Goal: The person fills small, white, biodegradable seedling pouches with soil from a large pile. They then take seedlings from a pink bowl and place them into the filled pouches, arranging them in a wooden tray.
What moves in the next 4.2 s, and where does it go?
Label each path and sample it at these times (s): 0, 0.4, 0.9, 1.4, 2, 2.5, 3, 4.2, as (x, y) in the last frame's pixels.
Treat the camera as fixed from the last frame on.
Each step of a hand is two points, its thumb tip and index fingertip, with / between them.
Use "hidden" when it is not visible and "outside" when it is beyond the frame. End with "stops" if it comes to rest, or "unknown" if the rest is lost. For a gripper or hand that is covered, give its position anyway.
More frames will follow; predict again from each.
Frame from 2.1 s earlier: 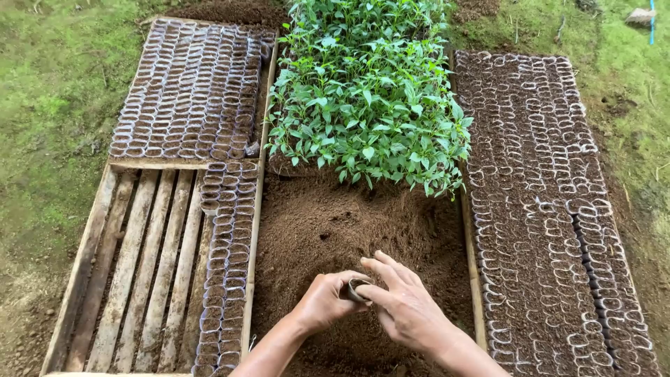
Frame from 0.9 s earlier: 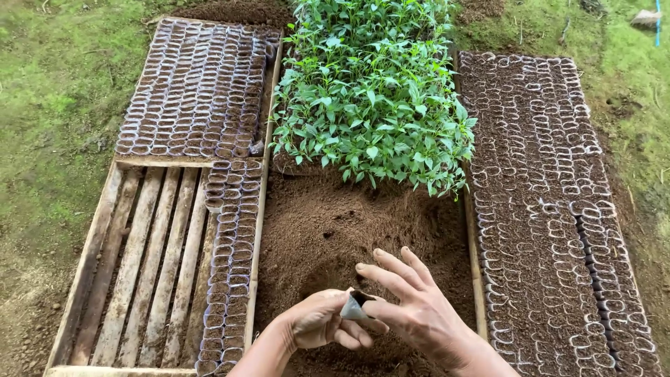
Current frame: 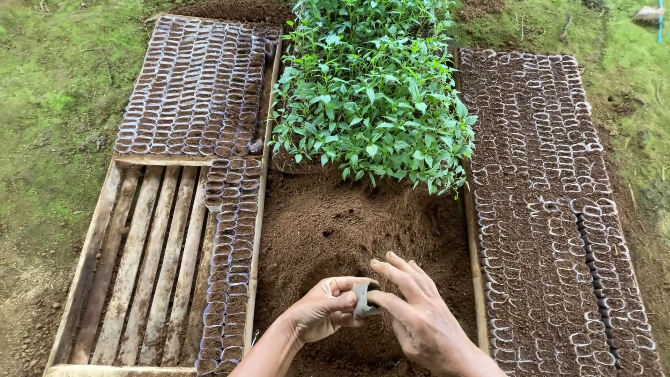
small white seedling pouch: (364, 299) (367, 289) (360, 290) (361, 281) (368, 295) stops
left hand: (356, 299)/(374, 283) (359, 293)/(372, 273) (364, 310)/(370, 290) (366, 297)/(369, 274) (377, 315)/(382, 286) (377, 320)/(381, 294) (379, 316)/(380, 294) (363, 302)/(375, 284)
right hand: (397, 311)/(368, 297) (379, 308)/(372, 287) (393, 283)/(381, 266) (403, 297)/(389, 322) (421, 254)/(410, 261) (395, 278)/(372, 278) (415, 299)/(390, 293) (379, 308)/(370, 301)

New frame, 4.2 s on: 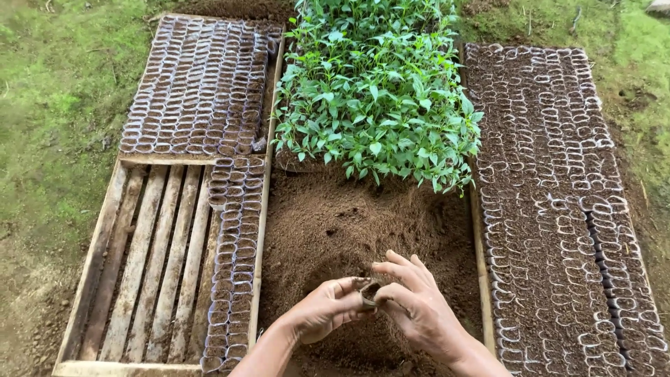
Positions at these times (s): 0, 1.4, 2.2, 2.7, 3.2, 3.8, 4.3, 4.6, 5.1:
small white seedling pouch: (370, 294) (356, 284) (386, 317) (398, 337) (380, 311) (390, 326) (379, 325) (396, 301) (409, 357)
left hand: (365, 300)/(378, 282) (366, 306)/(370, 283) (397, 362)/(406, 309) outside/(416, 341) (397, 352)/(403, 304) (413, 354)/(418, 322) (415, 350)/(417, 321) (410, 329)/(413, 270) (395, 361)/(414, 332)
right hand: (382, 306)/(373, 299) (386, 291)/(392, 269) (478, 227)/(449, 235) (472, 254)/(426, 273) (426, 357)/(381, 315) outside/(385, 314) (416, 361)/(370, 313) (425, 331)/(413, 302) (433, 345)/(427, 357)

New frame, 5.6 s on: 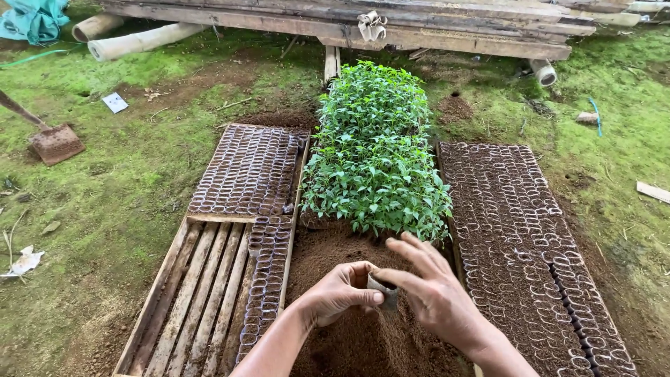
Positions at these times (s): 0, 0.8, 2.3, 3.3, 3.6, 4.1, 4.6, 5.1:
small white seedling pouch: (382, 290) (377, 285) (356, 272) (370, 280) (372, 279) (363, 277) (376, 277) (379, 292)
left hand: (380, 299)/(383, 282) (382, 302)/(391, 281) (370, 284)/(375, 268) (383, 296)/(387, 278) (384, 294)/(388, 278) (378, 289)/(386, 280) (373, 277)/(383, 271) (373, 290)/(388, 281)
right hand: (406, 284)/(377, 270) (416, 293)/(375, 269) (383, 322)/(386, 320) (399, 272)/(369, 256) (403, 289)/(364, 269) (403, 303)/(360, 271) (390, 280)/(386, 275) (399, 276)/(391, 273)

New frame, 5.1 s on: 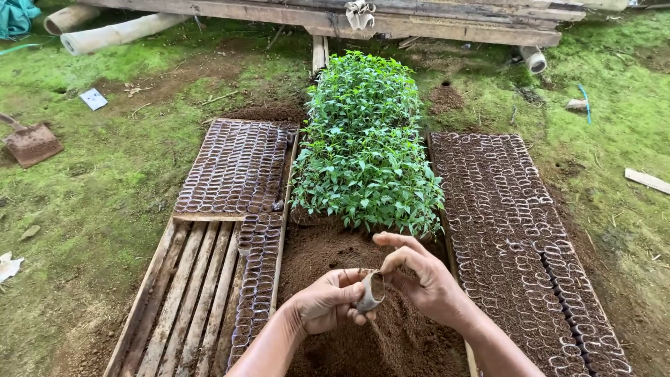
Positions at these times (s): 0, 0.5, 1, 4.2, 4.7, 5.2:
small white seedling pouch: (371, 292) (362, 275) (364, 283) (239, 264) (238, 263) (242, 257)
left hand: (365, 291)/(380, 280) (360, 280)/(365, 262) (368, 287)/(375, 278) (241, 274)/(233, 251) (239, 275)/(227, 244) (229, 259)/(218, 244)
right hand: (391, 276)/(382, 274) (383, 282)/(366, 262) (371, 299)/(356, 265) unknown

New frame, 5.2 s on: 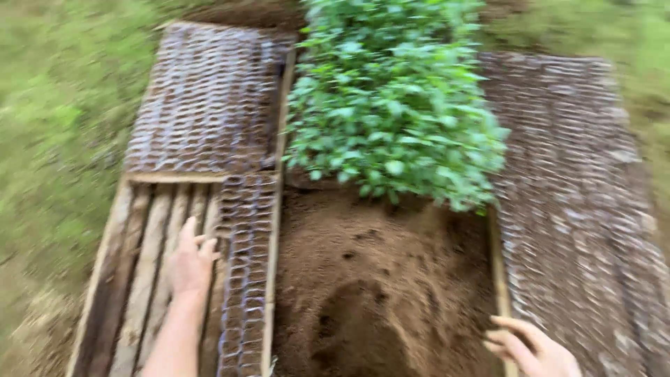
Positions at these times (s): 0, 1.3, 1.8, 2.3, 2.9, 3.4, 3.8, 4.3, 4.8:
small white seedling pouch: hidden hidden outside outside (435, 365) outside outside outside (425, 361)
left hand: (211, 241)/(194, 220) outside/(389, 336) outside outside (422, 373)/outside (427, 373)/outside outside outside (414, 359)/(398, 355)
right hand: (502, 332)/(490, 322) outside outside outside (499, 371)/(477, 352) outside outside outside outside/(434, 371)

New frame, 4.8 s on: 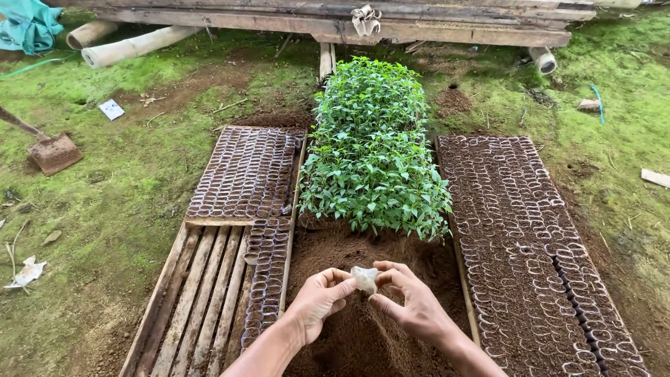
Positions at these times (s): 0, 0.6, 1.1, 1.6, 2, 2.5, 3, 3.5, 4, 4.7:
small white seedling pouch: (364, 280) (366, 286) (368, 288) (365, 282) (366, 284) (366, 292) (363, 295) (374, 289) (366, 290) (371, 283)
left hand: (359, 281)/(351, 281) (361, 283)/(356, 282) (359, 285)/(356, 284) (355, 281)/(352, 279) (362, 286)/(359, 284) (361, 282)/(357, 284) (359, 284)/(354, 284) (378, 299)/(363, 293) (357, 282)/(357, 274) (362, 287)/(357, 283)
right hand: (371, 298)/(371, 289) (377, 297)/(376, 292) (385, 284)/(378, 270) (388, 282)/(381, 273) (377, 293)/(367, 284) (374, 303)/(375, 299) (374, 309)/(362, 291) (374, 290)/(375, 293) (375, 304)/(370, 296) (382, 291)/(371, 289)

